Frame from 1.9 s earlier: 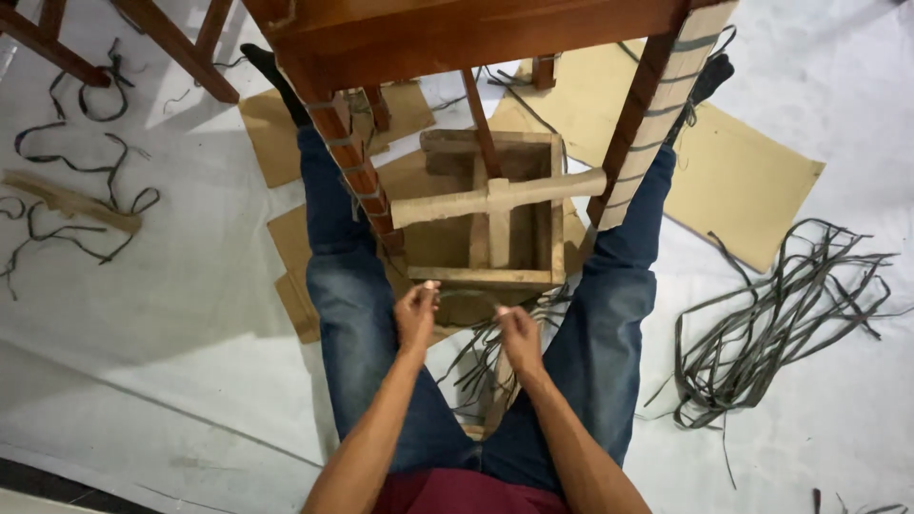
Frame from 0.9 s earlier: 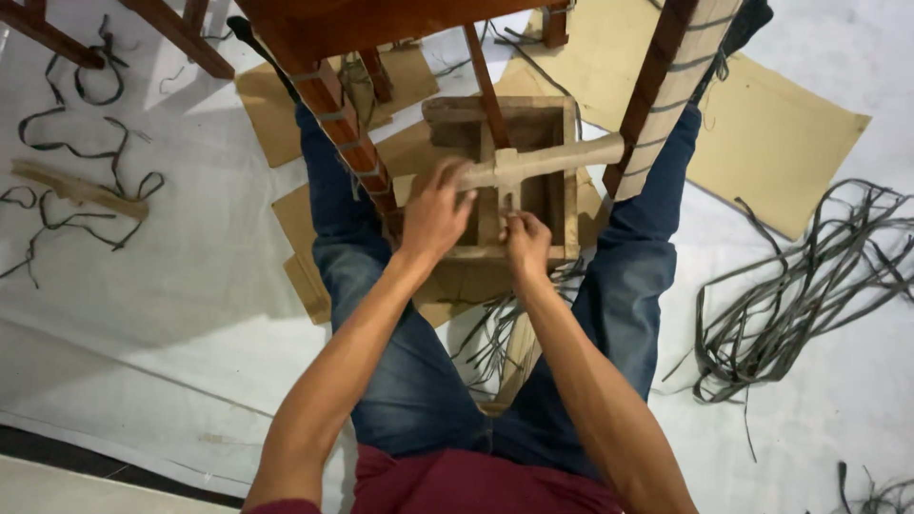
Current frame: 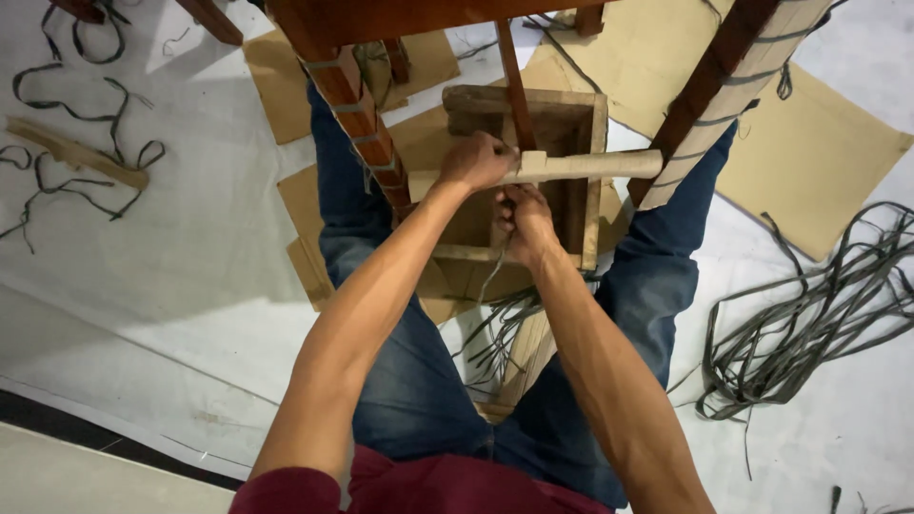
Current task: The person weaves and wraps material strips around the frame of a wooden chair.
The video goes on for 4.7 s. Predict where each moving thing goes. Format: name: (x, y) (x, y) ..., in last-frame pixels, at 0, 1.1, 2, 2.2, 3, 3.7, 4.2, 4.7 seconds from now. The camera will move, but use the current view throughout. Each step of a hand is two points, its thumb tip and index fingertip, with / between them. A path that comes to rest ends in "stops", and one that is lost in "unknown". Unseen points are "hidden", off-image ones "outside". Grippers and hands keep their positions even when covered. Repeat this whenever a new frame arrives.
short dark rubber strip: (507, 228) (508, 147) (507, 168) (505, 170) (502, 183) (499, 182) (507, 184) (512, 192)
left hand: (518, 152)/(504, 159) (513, 161)/(510, 155) (508, 158)/(495, 172) (506, 158)/(488, 176) (498, 175)/(486, 175) (506, 184)/(503, 191) (484, 214)/(474, 197) (511, 225)/(512, 223)
right hand: (508, 186)/(508, 186) (523, 109)/(519, 127) (509, 200)/(510, 180) (494, 193)/(493, 193) (508, 217)/(509, 227) (519, 182)/(510, 162) (508, 159)/(518, 157) (512, 143)/(517, 143)

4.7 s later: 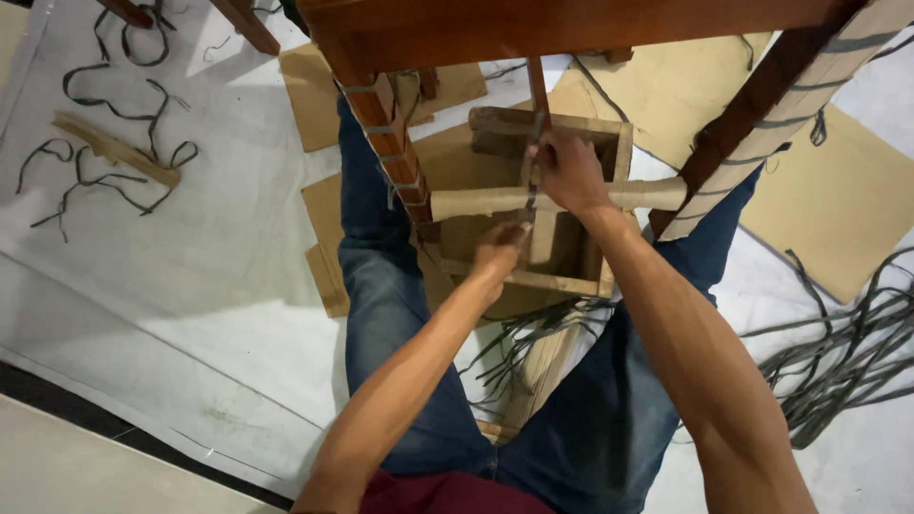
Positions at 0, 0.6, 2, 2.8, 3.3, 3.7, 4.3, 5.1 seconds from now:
short dark rubber strip: (531, 197) (520, 197) (526, 182) (521, 194) (517, 185) (520, 188) (518, 177) (514, 181)
left hand: (528, 230)/(529, 228) (503, 225)/(498, 237) (518, 200)/(515, 194) (511, 193)/(517, 208) (507, 215)/(506, 215) (509, 218)/(511, 216) (523, 185)/(510, 186) (516, 187)/(506, 187)
right hand: (535, 148)/(540, 148) (525, 175)/(525, 174) (530, 185)/(535, 189) (540, 211)/(534, 197) (535, 145)/(539, 138) (527, 176)/(530, 171) (526, 166)/(528, 160) (522, 175)/(522, 176)

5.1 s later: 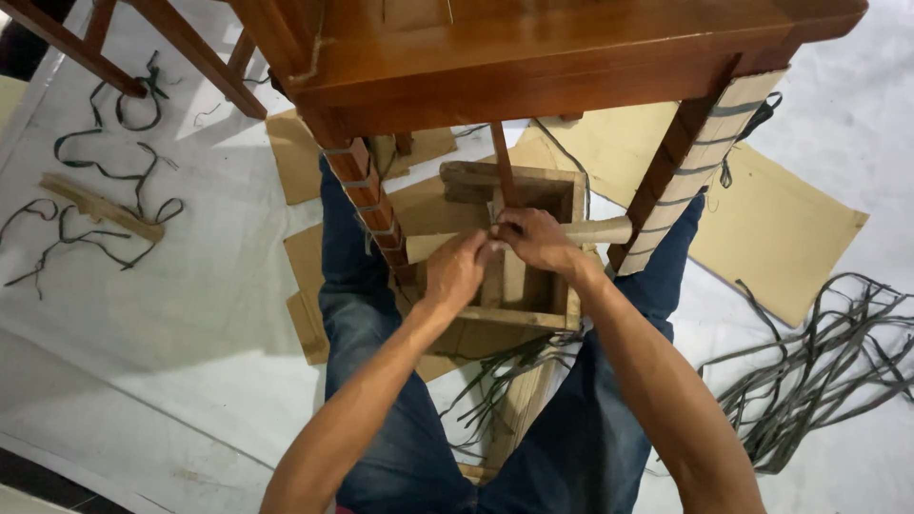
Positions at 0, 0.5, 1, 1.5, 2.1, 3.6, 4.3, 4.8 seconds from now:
left hand: (492, 242)/(484, 242) (478, 235)/(482, 221) (490, 242)/(488, 218) (495, 245)/(482, 227) (491, 230)/(496, 225) (487, 399)/(477, 379) (485, 389)/(482, 383) (484, 367)/(483, 359)
right hand: (497, 231)/(498, 231) (494, 233)/(496, 233) (501, 240)/(503, 234) (502, 243)/(502, 233) (504, 247)/(504, 233) (489, 381)/(496, 378) (490, 356)/(491, 357) (490, 353)/(488, 356)

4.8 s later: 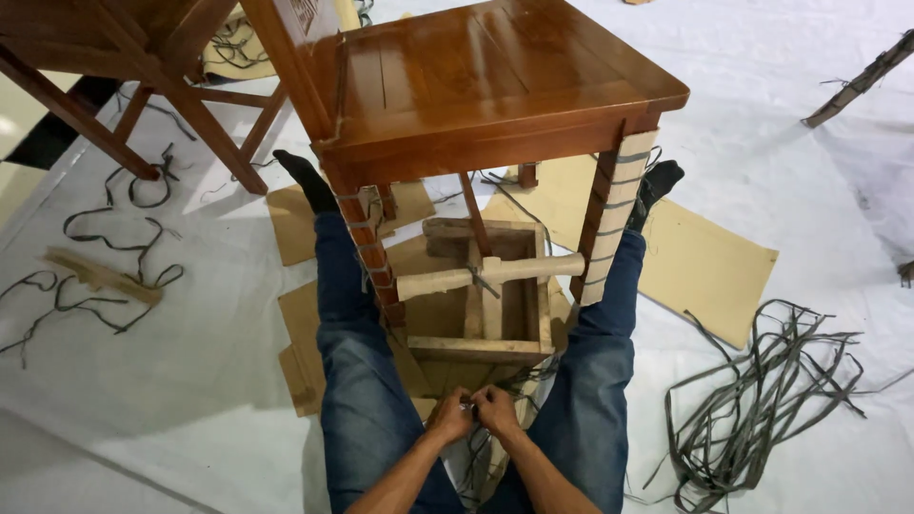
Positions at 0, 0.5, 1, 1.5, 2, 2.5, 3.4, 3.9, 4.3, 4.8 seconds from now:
short dark rubber strip: (470, 407) (474, 415) (466, 404) (464, 405) (456, 395) (466, 388) (466, 363) (440, 357) (499, 295) (435, 318)
left hand: (472, 406)/(471, 399) (481, 439)/(474, 445) (474, 415)/(461, 395) (471, 406)/(465, 390) (453, 376)/(448, 384) (456, 375)/(452, 389) (439, 354)/(438, 376) (396, 333)/(400, 349) (423, 278)/(418, 274) (439, 285)/(437, 265)
right hand: (476, 392)/(475, 396) (479, 387)/(477, 389) (482, 382)/(474, 378) (473, 395)/(471, 395) (459, 399)/(463, 396) (471, 380)/(470, 393) (487, 362)/(486, 375) (491, 371)/(489, 387) (507, 315)/(500, 319) (431, 318)/(429, 320)

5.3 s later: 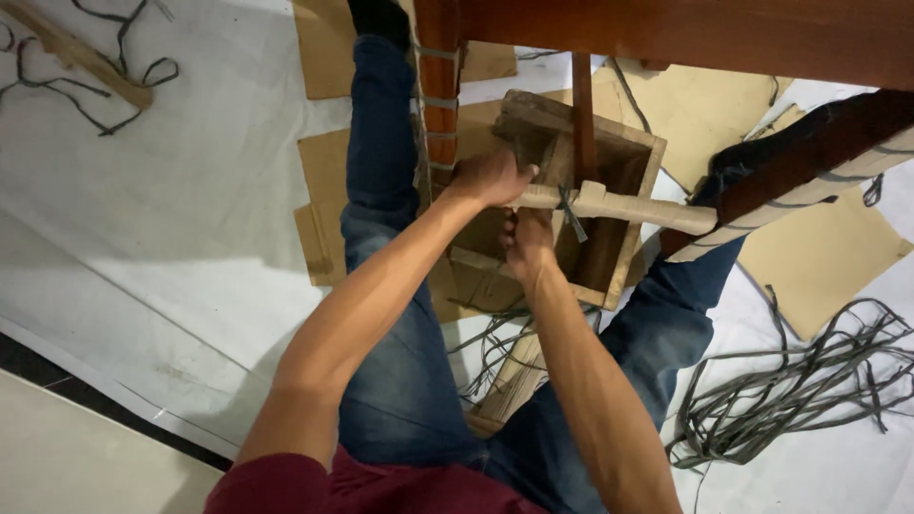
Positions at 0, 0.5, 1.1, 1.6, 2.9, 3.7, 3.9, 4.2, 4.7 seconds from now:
short dark rubber strip: (514, 208) (527, 148) (536, 203) (524, 188) (511, 208) (507, 218) (509, 215) (518, 222) (521, 221)
left hand: (535, 171)/(511, 186) (539, 170)/(525, 169) (527, 220)/(541, 211) (522, 180)/(529, 163) (509, 211)/(513, 212) (512, 216)/(508, 234) (507, 227)/(503, 224) (510, 255)/(508, 253) (501, 262)/(501, 263)
right hand: (522, 199)/(518, 199) (519, 226)/(506, 231) (553, 152)/(550, 153) (563, 206)/(551, 210) (504, 265)/(502, 260) (531, 233)/(518, 210) (529, 213)/(522, 204) (534, 179)/(536, 172) (534, 194)/(531, 195)

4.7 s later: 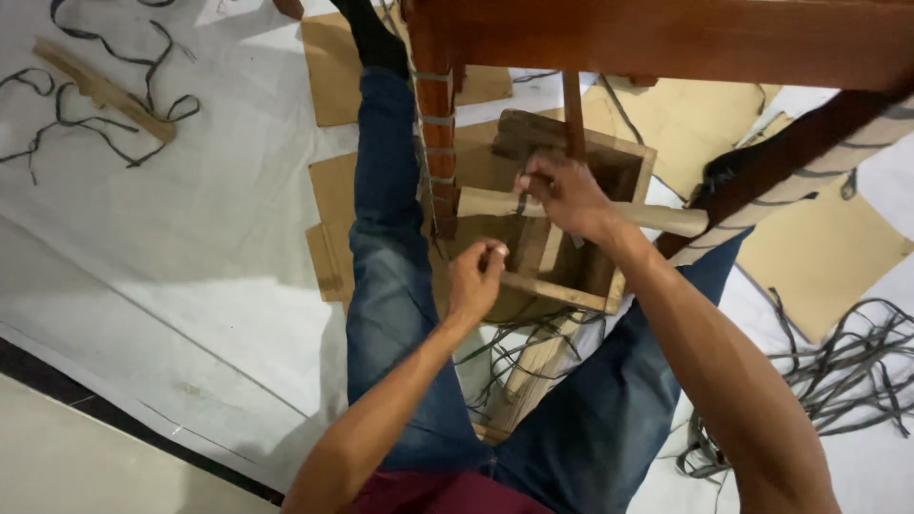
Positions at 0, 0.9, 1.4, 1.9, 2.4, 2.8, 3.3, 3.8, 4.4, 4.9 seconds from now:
short dark rubber strip: (520, 207) (521, 205) (525, 205) (526, 204) (527, 202) (522, 201) (517, 195) (513, 196) (531, 194) (543, 202)
left hand: (504, 247)/(504, 249) (524, 219)/(520, 203) (491, 207)/(499, 198) (522, 211)/(520, 190) (514, 207)/(528, 196) (503, 219)/(506, 212) (498, 229)/(500, 225) (508, 186)/(503, 185) (513, 194)/(519, 189) (521, 198)/(519, 192)
right hand: (529, 180)/(527, 181) (528, 206)/(530, 206) (533, 204)/(536, 200) (547, 216)/(537, 204) (549, 211)/(544, 203) (551, 179)/(554, 168) (558, 196)/(564, 190) (524, 218)/(520, 205) (525, 221)/(527, 203) (533, 207)/(537, 203)

